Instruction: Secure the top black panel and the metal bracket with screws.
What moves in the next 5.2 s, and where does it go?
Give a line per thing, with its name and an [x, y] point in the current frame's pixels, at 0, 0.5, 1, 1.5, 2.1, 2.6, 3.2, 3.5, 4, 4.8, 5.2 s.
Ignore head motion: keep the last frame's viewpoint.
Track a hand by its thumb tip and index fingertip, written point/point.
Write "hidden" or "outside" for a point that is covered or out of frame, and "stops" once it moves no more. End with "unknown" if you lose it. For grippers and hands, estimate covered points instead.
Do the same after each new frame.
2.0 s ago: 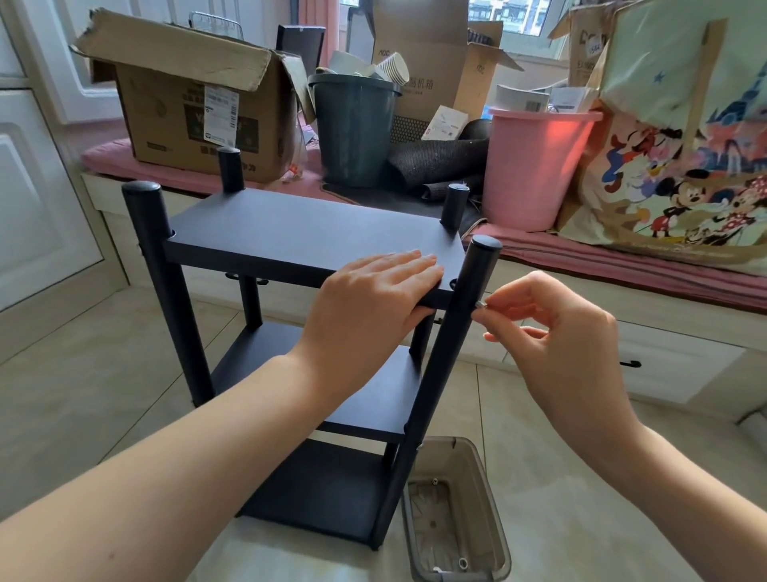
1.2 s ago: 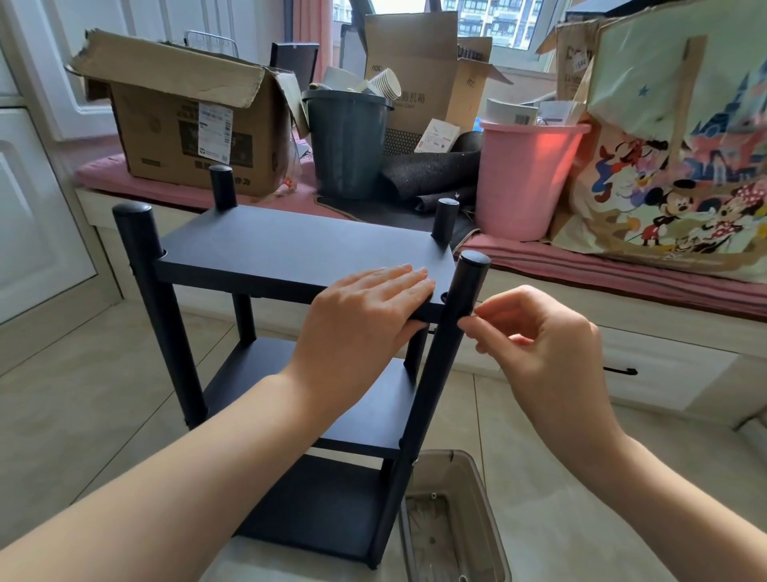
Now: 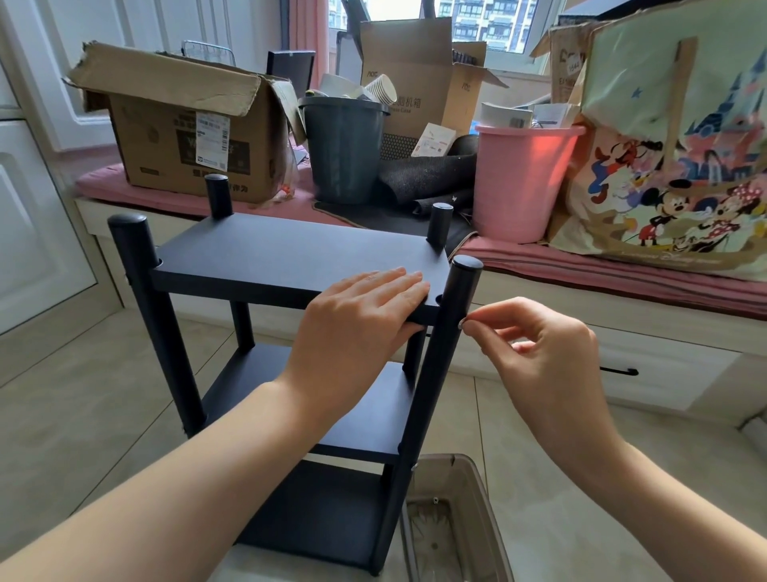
black three-tier shelf rack: [314, 396] [318, 396] [336, 395] [368, 396] [384, 391] [391, 389] [416, 385] [418, 386] [387, 407] [329, 395] [281, 378]
left hand: [412, 322]/[409, 285] [408, 324]/[408, 283] [475, 325]/[418, 282] [462, 310]/[417, 277] [461, 302]/[425, 270] [466, 301]/[424, 279] [484, 301]/[436, 282] [487, 299]/[440, 274] [499, 306]/[449, 277] [483, 289]/[429, 292] [362, 223]/[326, 230]
right hand: [462, 327]/[463, 320] [462, 323]/[467, 325] [467, 321]/[467, 323] [488, 424]/[482, 422] [440, 506]/[442, 501] [442, 497]/[437, 480] [463, 491]/[458, 493] [455, 474]/[453, 479] [470, 392]/[469, 399] [456, 358]/[447, 368] [386, 311]/[382, 320]

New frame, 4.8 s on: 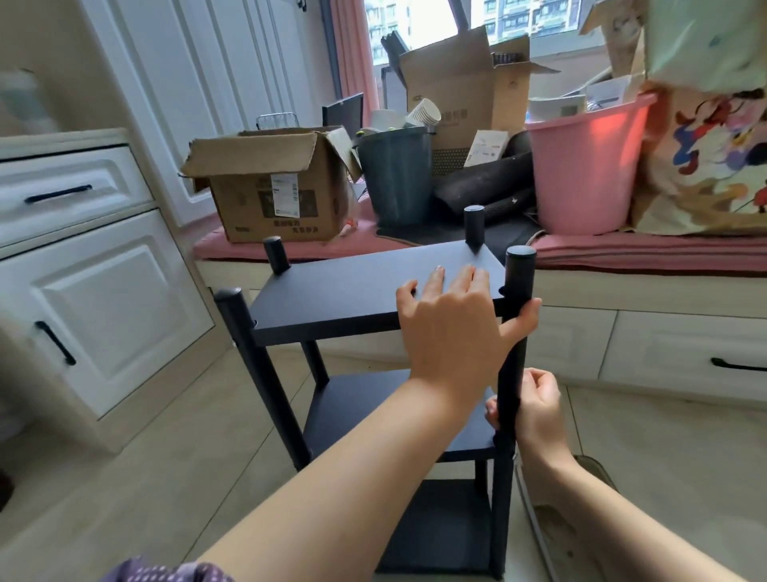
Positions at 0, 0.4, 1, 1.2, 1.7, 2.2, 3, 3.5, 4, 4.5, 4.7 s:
black three-tier shelf rack: [395, 410] [350, 397] [232, 444] [242, 471] [275, 497] [292, 500] [325, 466] [331, 460] [331, 458] [321, 456] [323, 457]
left hand: [529, 297]/[477, 305] [398, 254]/[373, 262] [132, 334]/[137, 388] [118, 422]/[132, 461] [154, 541]/[167, 513] [177, 543]/[186, 512] [212, 543]/[199, 437] [208, 549]/[236, 429] [212, 545]/[253, 427] [212, 561]/[255, 450] [206, 563]/[251, 453]
right hand: [522, 368]/[514, 379] [441, 327]/[438, 337] [291, 333]/[290, 341] [276, 368]/[274, 374] [274, 437]/[275, 443] [286, 447]/[285, 455] [299, 459]/[307, 461] [298, 462]/[309, 463] [308, 468]/[315, 469] [245, 499]/[252, 494] [249, 494]/[241, 498]

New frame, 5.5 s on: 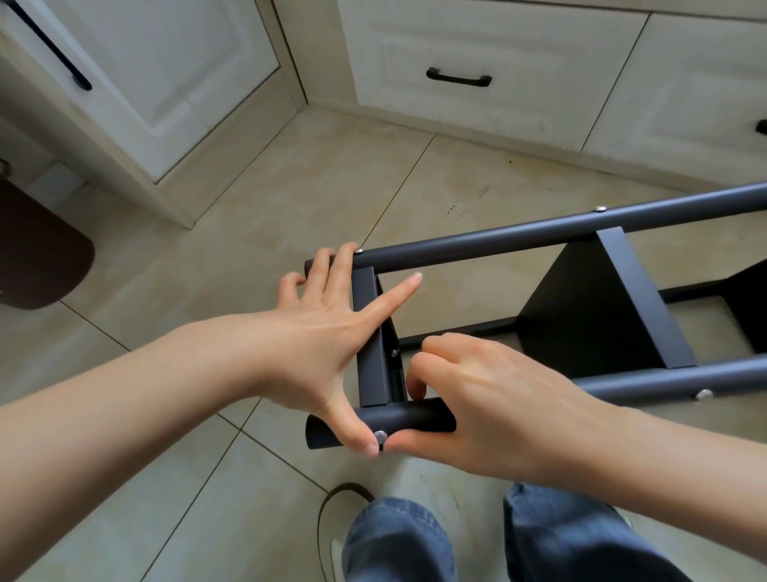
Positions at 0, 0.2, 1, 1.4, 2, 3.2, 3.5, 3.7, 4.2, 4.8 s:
black three-tier shelf rack: [599, 322] [600, 321] [602, 315] [597, 300] [591, 300] stops
silver screw: [380, 438] [382, 436] [391, 454] stops
left hand: [378, 458]/[415, 266] [381, 458]/[419, 267] [384, 483]/[411, 329] [387, 484]/[410, 331] [382, 486]/[405, 336] [382, 483]/[401, 341] stops
right hand: [382, 445]/[419, 399] [379, 448]/[417, 395] [425, 367]/[407, 371] [387, 387]/[396, 395] [384, 409]/[396, 407] [380, 412]/[394, 418] [382, 409]/[397, 420] [383, 411]/[394, 418] stops

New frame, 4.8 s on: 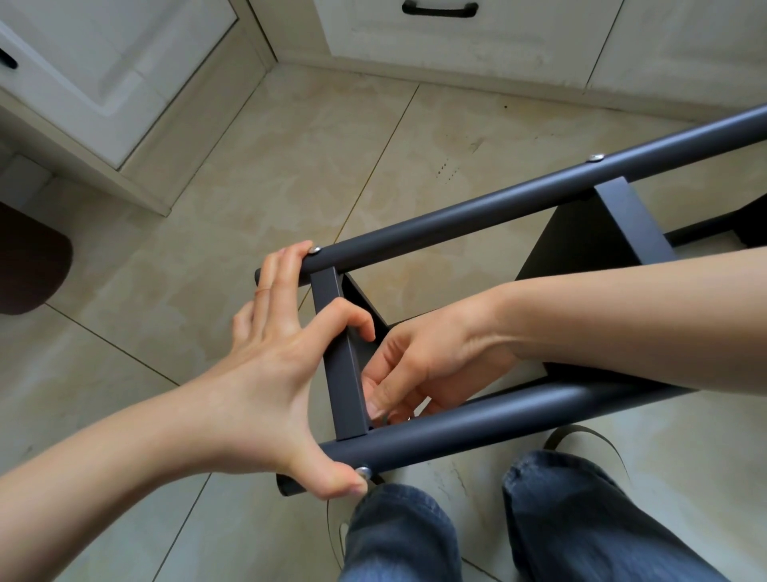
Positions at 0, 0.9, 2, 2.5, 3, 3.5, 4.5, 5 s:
black three-tier shelf rack: [596, 272] [595, 273] [590, 273] [602, 277] [638, 326] [650, 337] hidden hidden
left hand: [357, 503]/[371, 340] [357, 503]/[374, 338] [359, 499]/[374, 338] [362, 490]/[376, 331] [372, 463]/[333, 278] [347, 460]/[337, 450] unknown
right hand: [368, 416]/[370, 424] [368, 420]/[374, 432] [362, 412]/[365, 427] [361, 404]/[367, 424] [446, 407]/[454, 400] [496, 408]/[474, 383] unknown

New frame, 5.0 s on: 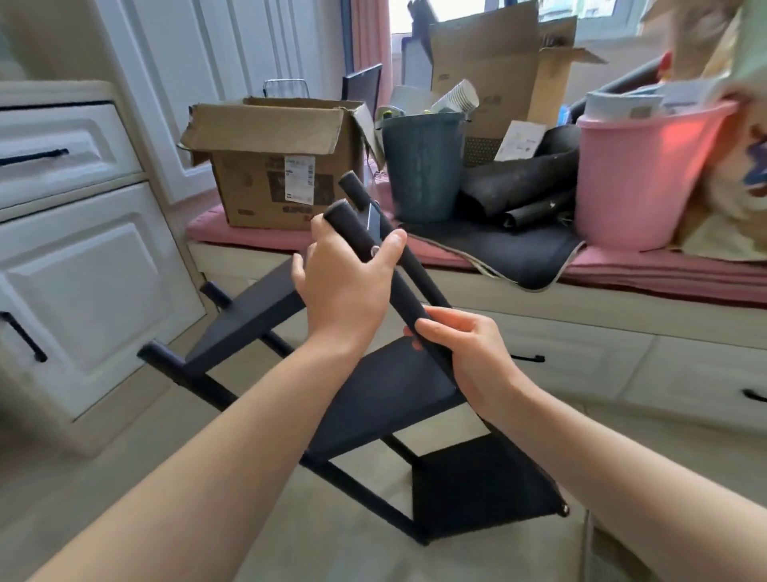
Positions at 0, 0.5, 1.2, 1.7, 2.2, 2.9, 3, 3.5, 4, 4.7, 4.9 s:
black three-tier shelf rack: [378, 390] [468, 435] [522, 490] [568, 511] [563, 498] [567, 507] [567, 507] [583, 505] [591, 501] [566, 502] [546, 514]
translucent gray plastic bin: [623, 552] [623, 552] [623, 552] [623, 552] [651, 575] outside stops
small flat silver wrench: hidden hidden hidden hidden hidden outside outside hidden hidden [623, 534] [655, 514]
left hand: [394, 225]/[356, 223] [525, 289]/[499, 268] [629, 413]/[584, 355] [639, 417]/[602, 374] [611, 422]/[573, 361] [613, 426]/[577, 362] [612, 426]/[576, 362] [618, 426]/[578, 358] [617, 423]/[571, 358] [608, 433]/[571, 371] [608, 445]/[562, 375]
right hand: [415, 320]/[407, 308] [493, 398]/[485, 370] [555, 494]/[547, 465] [628, 538]/[622, 545] outside outside outside outside outside [610, 530]/[611, 532] [626, 501]/[631, 511]

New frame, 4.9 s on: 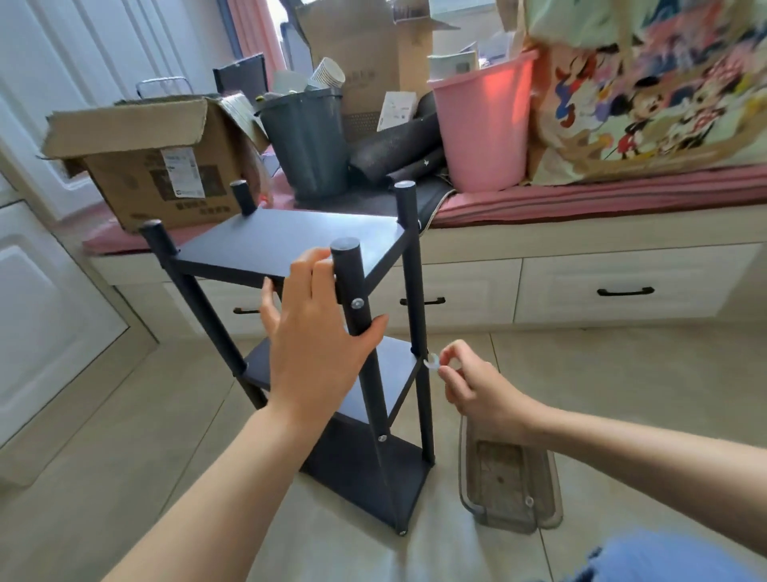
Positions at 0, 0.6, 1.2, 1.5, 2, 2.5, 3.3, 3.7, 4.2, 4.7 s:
black three-tier shelf rack: [340, 374] [272, 402] [262, 405] [267, 407] [262, 410] [255, 414] [236, 419] [256, 416] [255, 417] [249, 403]
small flat silver wrench: [439, 364] [282, 359] [271, 347] [270, 350] [271, 343] [260, 353] [274, 365] [281, 371] [253, 341] [210, 288]
left hand: [384, 317]/[339, 271] [285, 369]/[244, 309] [237, 357]/[187, 295] [231, 363]/[177, 290] [230, 362]/[173, 293] [231, 361]/[171, 293] [227, 357]/[188, 284] [264, 352]/[239, 300] [237, 309]/[240, 301] [167, 225]/[199, 232]
right hand: [436, 367]/[439, 372] [317, 357]/[305, 378] [302, 346]/[281, 354] [301, 349]/[285, 343] [293, 348]/[279, 334] [278, 358]/[268, 346] [259, 359]/[229, 359] [267, 359]/[241, 368] [274, 344]/[258, 343] [246, 301]/[231, 300]

